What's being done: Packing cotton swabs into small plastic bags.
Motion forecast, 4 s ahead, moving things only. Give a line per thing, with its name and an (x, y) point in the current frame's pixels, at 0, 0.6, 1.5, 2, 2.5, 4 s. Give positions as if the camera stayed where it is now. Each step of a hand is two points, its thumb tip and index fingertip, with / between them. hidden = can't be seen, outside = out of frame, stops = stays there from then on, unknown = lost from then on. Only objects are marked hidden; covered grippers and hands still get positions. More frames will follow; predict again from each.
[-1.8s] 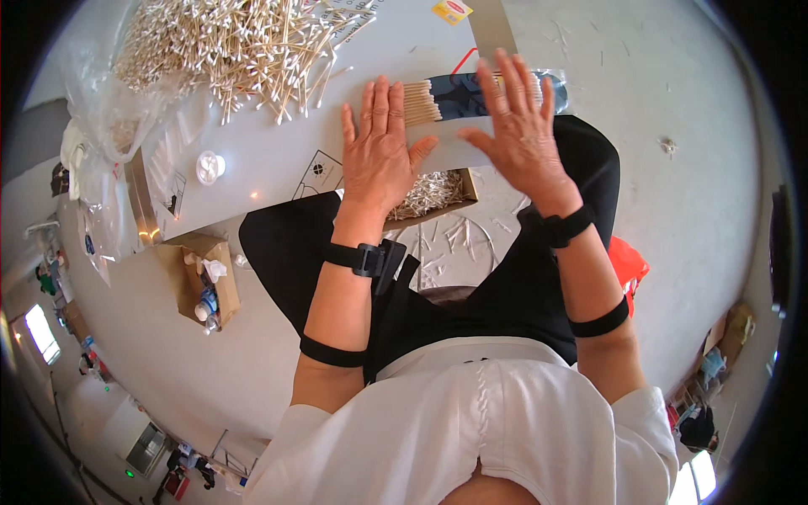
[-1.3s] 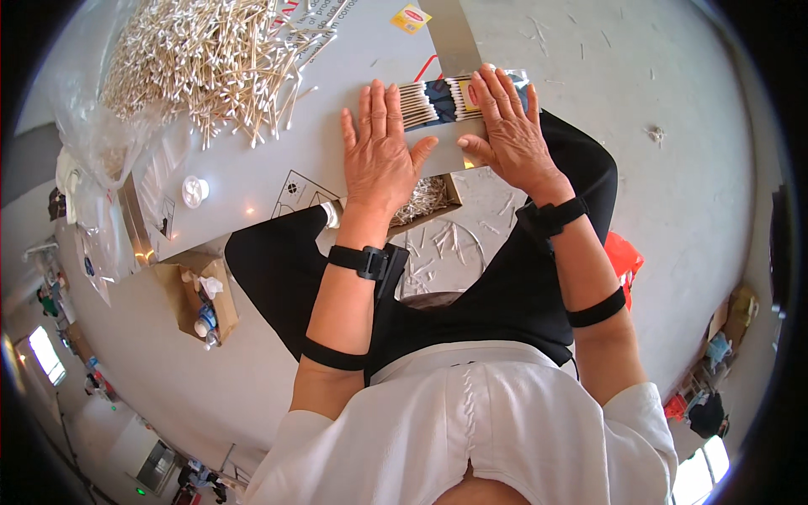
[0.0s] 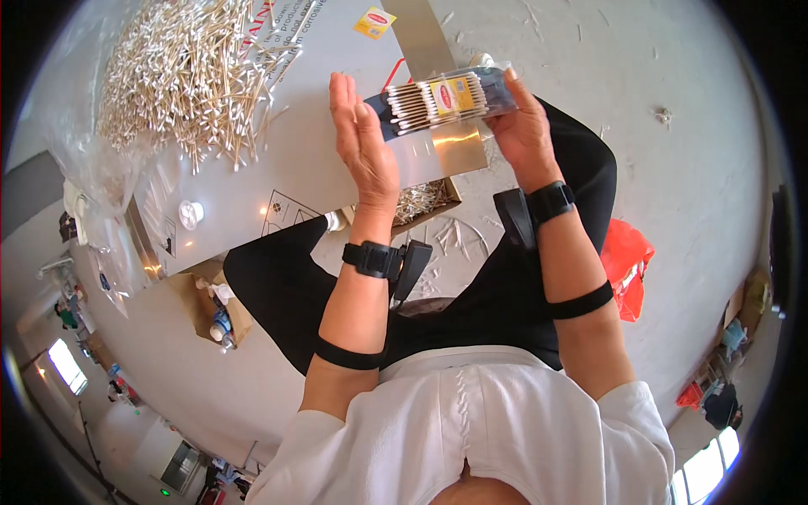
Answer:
dark blue patterned strip: (436, 101) (440, 101) (436, 103) (437, 103) (440, 101) (393, 110)
row of cotton swabs: (412, 107) (422, 104) (439, 101) hidden hidden hidden
left hand: (370, 102)/(343, 75) (376, 94)/(378, 60) (403, 88)/(390, 53) (405, 92)/(392, 58) (421, 95)/(396, 62) (300, 144)/(281, 132)
right hand: (501, 72)/(491, 66) (473, 72)/(465, 69) (492, 68)/(478, 75) (507, 82)/(492, 87) (505, 92)/(494, 98) (316, 127)/(314, 118)

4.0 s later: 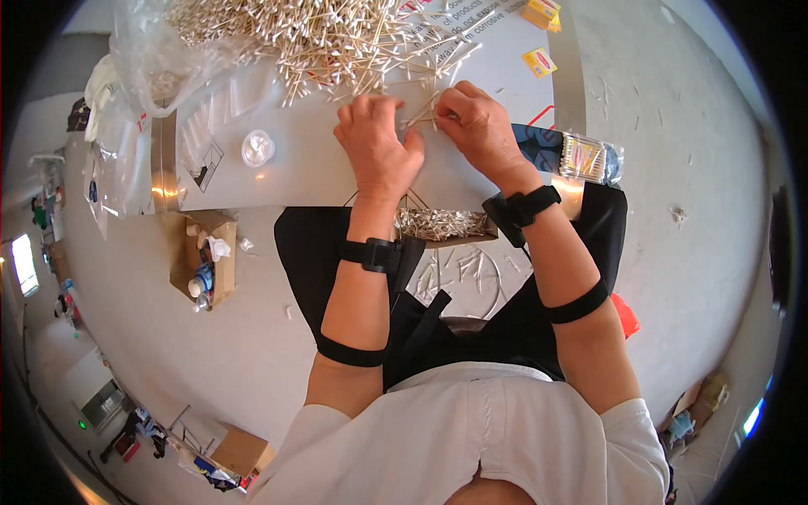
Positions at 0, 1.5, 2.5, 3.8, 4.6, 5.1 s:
row of cotton swabs: (422, 114) (467, 133) (456, 130) (465, 122) (479, 124) (455, 127)
left hand: (414, 129)/(403, 108) (458, 149)/(463, 138) (446, 146)/(435, 113) (451, 130)/(457, 105) (463, 115)/(469, 106) (411, 114)/(421, 94)
right hand: (441, 120)/(444, 112) (434, 77)/(438, 78) (508, 175)/(509, 168) (477, 122)/(486, 104) (479, 134)/(482, 115) (482, 136)/(484, 129)

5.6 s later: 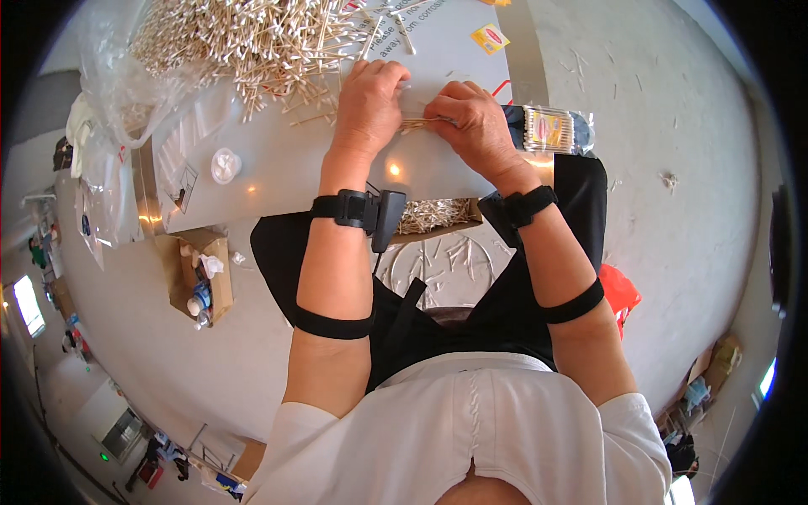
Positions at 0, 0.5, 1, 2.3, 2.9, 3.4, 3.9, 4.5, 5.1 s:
row of cotton swabs: (417, 121) (428, 119) (438, 128) (427, 123) (436, 119) (436, 114) (448, 113) (445, 106) (441, 131)
left hand: (394, 87)/(403, 79) (412, 116)/(421, 97) (420, 139)/(427, 126) (421, 155)/(401, 107) (404, 94)/(386, 68) (415, 108)/(422, 70) (441, 141)/(436, 103) (462, 131)/(438, 83) (454, 155)/(430, 99)
right hand: (433, 122)/(436, 120) (464, 122)/(463, 100) (466, 98)/(469, 100) (451, 120)/(437, 99) (459, 97)/(453, 77) (451, 112)/(451, 101) (460, 109)/(444, 97) (485, 84)/(478, 70) (490, 113)/(482, 93)

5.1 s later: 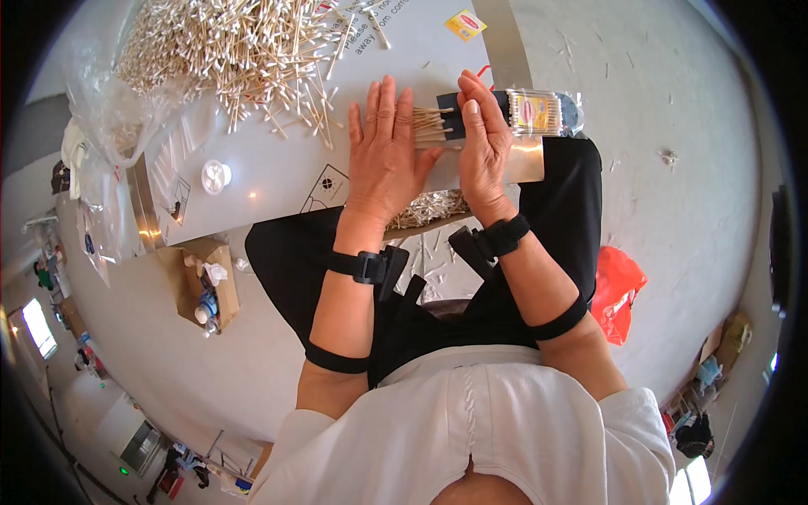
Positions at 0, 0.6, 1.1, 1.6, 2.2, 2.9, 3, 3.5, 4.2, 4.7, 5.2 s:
left hand: (439, 147)/(409, 92) (440, 138)/(412, 80) (415, 112)/(376, 74) (385, 97)/(371, 69) (423, 146)/(396, 97) (431, 148)/(412, 102) (432, 148)/(413, 103) unknown
right hand: (470, 100)/(461, 81) (481, 93)/(467, 76) (469, 98)/(460, 80) (467, 81)/(460, 65) (458, 81)/(454, 81) (445, 87)/(449, 84) (445, 81)/(451, 80) (449, 75)/(453, 74) (470, 178)/(473, 170) (450, 138)/(457, 130) (445, 110)/(449, 97)

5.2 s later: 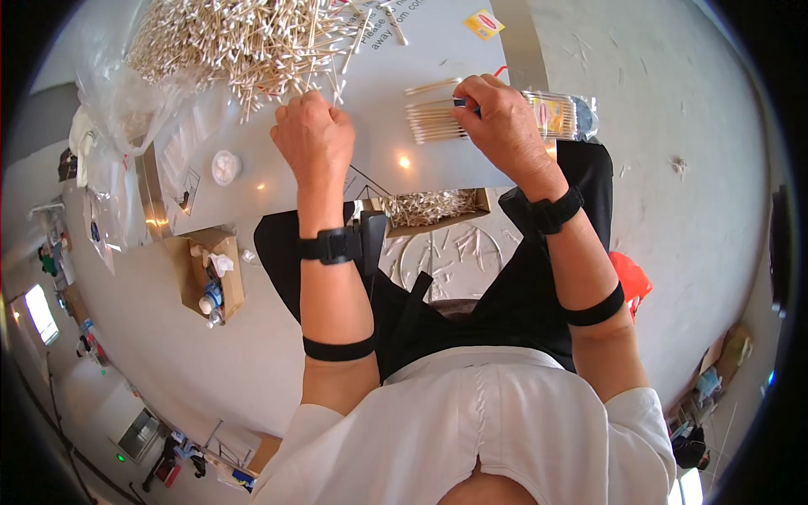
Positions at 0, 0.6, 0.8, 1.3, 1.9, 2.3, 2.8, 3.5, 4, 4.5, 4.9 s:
row of cotton swabs: (434, 121) (434, 121) (434, 121) (446, 110) (441, 118) (437, 120) (441, 116) (434, 114) (436, 115) stops
left hand: (329, 113)/(323, 112) (406, 65)/(405, 51) (401, 75)/(404, 64) (467, 134)/(433, 75) (391, 91)/(374, 59) (377, 104)/(366, 72) (472, 166)/(437, 100) (386, 80)/(381, 51) (331, 119)/(329, 92) (389, 165)/(383, 149) (461, 173)/(426, 106)
right hand: (460, 109)/(465, 96) (479, 101)/(483, 93) (478, 95)/(481, 85) (497, 82)/(483, 64) (478, 82)/(465, 60) (518, 82)/(497, 64) (530, 110)/(508, 94) (473, 74)/(459, 52) (520, 106)/(506, 96) (460, 206)/(460, 202) (467, 195)/(470, 191)

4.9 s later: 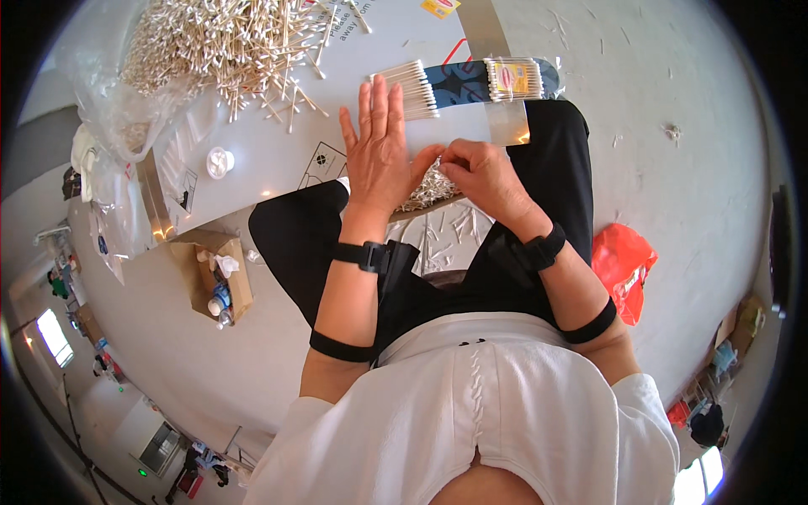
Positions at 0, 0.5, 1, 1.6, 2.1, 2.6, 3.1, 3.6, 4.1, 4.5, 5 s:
left hand: (437, 146)/(394, 86) (445, 133)/(400, 72) stops
right hand: (444, 166)/(448, 163) (445, 109)/(441, 106) (443, 108)/(441, 105) (443, 102)/(438, 92) (442, 103)/(438, 91) (441, 102)/(436, 92) (449, 103)/(444, 95) (447, 117)/(446, 114) (447, 117)/(445, 115) (446, 116)/(445, 115) (443, 113)/(438, 103)

